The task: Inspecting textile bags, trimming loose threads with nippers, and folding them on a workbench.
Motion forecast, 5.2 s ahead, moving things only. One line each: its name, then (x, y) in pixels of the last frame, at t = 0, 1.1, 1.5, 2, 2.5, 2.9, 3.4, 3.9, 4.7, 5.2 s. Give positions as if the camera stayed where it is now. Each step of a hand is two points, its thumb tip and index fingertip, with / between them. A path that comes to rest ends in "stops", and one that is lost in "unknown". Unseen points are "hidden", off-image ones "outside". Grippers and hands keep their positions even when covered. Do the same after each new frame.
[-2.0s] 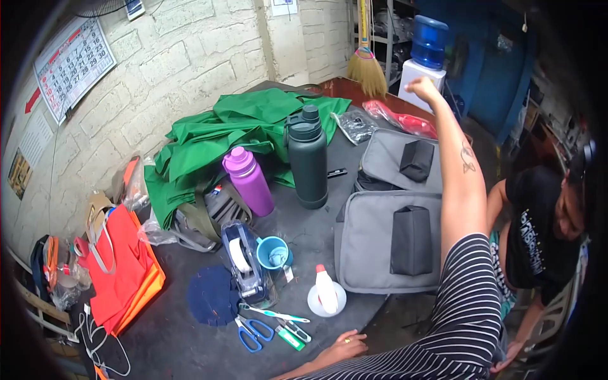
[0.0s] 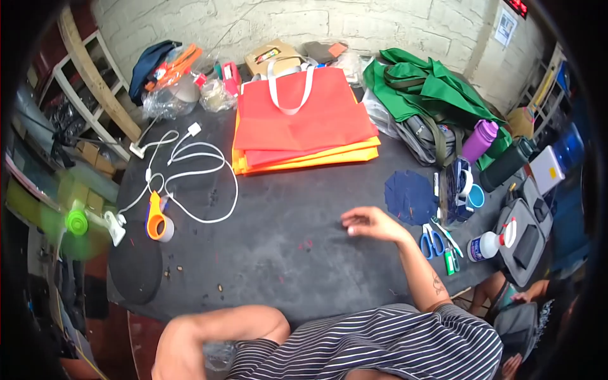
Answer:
left hand: outside (347, 132)/(348, 123) (340, 133)/(346, 123) (349, 133)/(344, 122) (338, 124)/(336, 113) (357, 146)/(351, 124) (336, 131)/(334, 114) (337, 135)/(333, 115) (330, 133)/(333, 112) (340, 152)/(341, 117)
right hand: (349, 231)/(343, 218) (373, 138)/(371, 129) (370, 141)/(370, 135) (366, 149)/(370, 145) (365, 145)/(365, 145) (370, 133)/(370, 133) (362, 143)/(365, 141) (358, 149)/(358, 144) (348, 148)/(352, 147) (357, 132)/(351, 121)

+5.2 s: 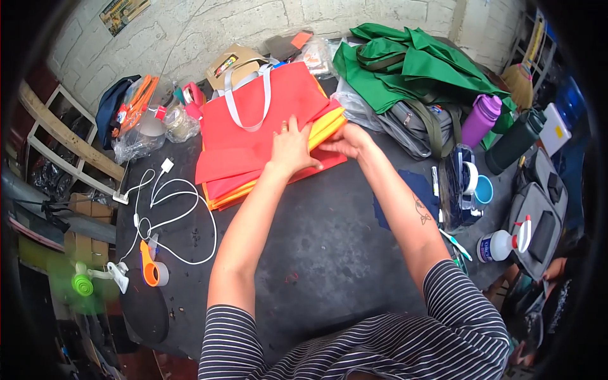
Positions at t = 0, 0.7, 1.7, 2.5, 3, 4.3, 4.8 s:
green tote bag with olive handles: hidden hidden hidden (407, 57) (402, 60) (313, 144) (253, 266)
bunch of red and orange tote bags: (264, 128) (250, 125) (262, 124) stops
left hand: (314, 162)/(307, 122) (278, 126)/(275, 105) (322, 194)/(311, 171) (327, 228)/(312, 207) unknown
right hand: (329, 135)/(321, 122) (310, 148)/(313, 140) (373, 249)/(372, 245) (425, 66)/(426, 47) (398, 48)/(405, 43) unknown

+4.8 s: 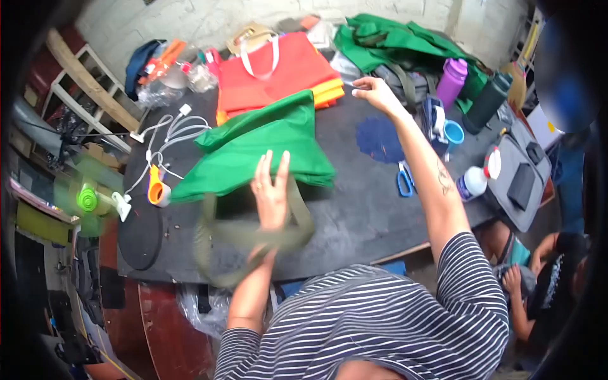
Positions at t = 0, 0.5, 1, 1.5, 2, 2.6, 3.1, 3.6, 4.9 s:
green tote bag with olive handles: (261, 152) (274, 173) (274, 173) (270, 170) (290, 181) (254, 185) stops
small metal thread nippers: hidden hidden hidden (442, 197) (447, 206) (376, 211) (382, 205) (388, 199) (388, 199)
left hand: (288, 181)/(285, 155) (290, 284)/(277, 260) (311, 216)/(313, 203) (332, 207)/(330, 191) (338, 210)/(339, 204) (347, 231)/(347, 223) (310, 184)/(312, 178) (291, 107)/(291, 92) (278, 102)/(277, 103)
right hand: (357, 97)/(357, 86) (420, 190)/(421, 186) (438, 203)/(440, 197) (438, 199)/(443, 193) (445, 202)/(445, 200) (362, 210)/(366, 204) (379, 187)/(382, 169) (326, 117)/(325, 115) (320, 103)/(318, 103)

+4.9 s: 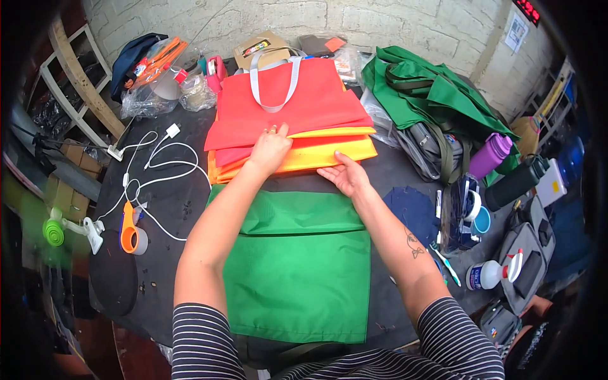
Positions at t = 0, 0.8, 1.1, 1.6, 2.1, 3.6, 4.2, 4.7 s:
orange tote bag with gray handles: (333, 154) (374, 238) (363, 269) (364, 259) (359, 258) (359, 258) (357, 253) (363, 267)
bunch of red and orange tote bags: (285, 109) (285, 100) (264, 51) (241, 26) (282, 112) (280, 116) (288, 129) (288, 129)
left hand: (281, 146)/(278, 146) (242, 95)/(246, 100) (204, 12)/(210, 16) outside (259, 127)/(258, 129) (275, 168)/(272, 165) (311, 194)/(314, 179) (331, 270)/(334, 258)
right hand: (334, 156)/(329, 152) (453, 274)/(458, 238) (440, 314)/(440, 287) (436, 309)/(430, 289) (412, 336)/(416, 341) (359, 142)/(361, 130) (385, 320)/(387, 293) (367, 288)/(370, 261)

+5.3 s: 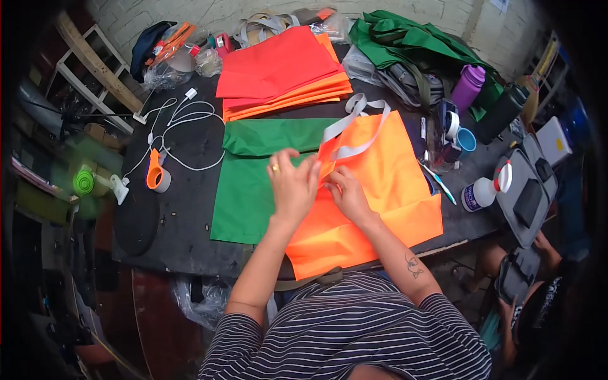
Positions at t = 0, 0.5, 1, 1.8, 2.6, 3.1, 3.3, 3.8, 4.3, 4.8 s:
orange tote bag with gray handles: (366, 195) (369, 205) (368, 206) (370, 211) (370, 206) (370, 205) (371, 205) (369, 205) (358, 198) (358, 198)
left hand: (316, 167)/(311, 159) (311, 184)/(317, 176) (319, 212)/(307, 169) (327, 220)/(319, 171) (308, 201)/(316, 173) (311, 193)/(311, 178) (311, 194)/(313, 172) (315, 193)/(312, 170) (264, 154)/(251, 136) (292, 184)/(286, 168)
right hand: (329, 185)/(327, 181) (334, 192)/(340, 193) (345, 201)/(342, 184) (345, 210)/(353, 185) (346, 204)/(355, 185) (345, 203)/(354, 183) (346, 201)/(354, 180) (344, 198)/(348, 181) (347, 206)/(344, 192) (372, 238)/(378, 221)

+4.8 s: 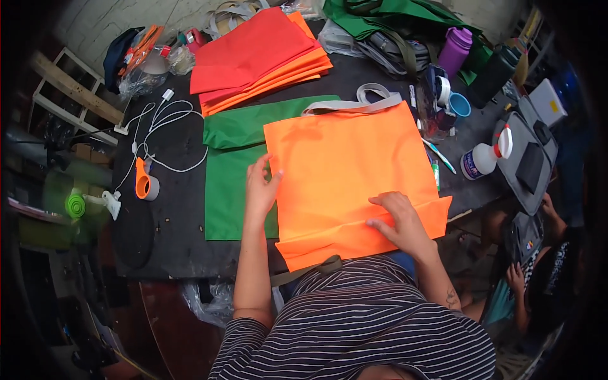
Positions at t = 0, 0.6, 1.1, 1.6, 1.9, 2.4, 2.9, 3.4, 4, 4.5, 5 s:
orange tote bag with gray handles: (351, 180) (360, 179) (355, 170) (357, 176) (357, 176) (333, 71) (259, 71) outside (253, 52) stops
left hand: (281, 172)/(272, 156) (348, 111)/(354, 86) (280, 26)/(278, 35) (347, 269)/(359, 243) (340, 267)/(352, 235) (193, 63)/(205, 53) (107, 68)/(122, 55) unknown
right hand: (371, 220)/(375, 201) (354, 210)/(362, 209) (352, 211)/(360, 209) (374, 226)/(382, 208) (404, 240)/(390, 222) (437, 20)/(412, 5) outside unknown

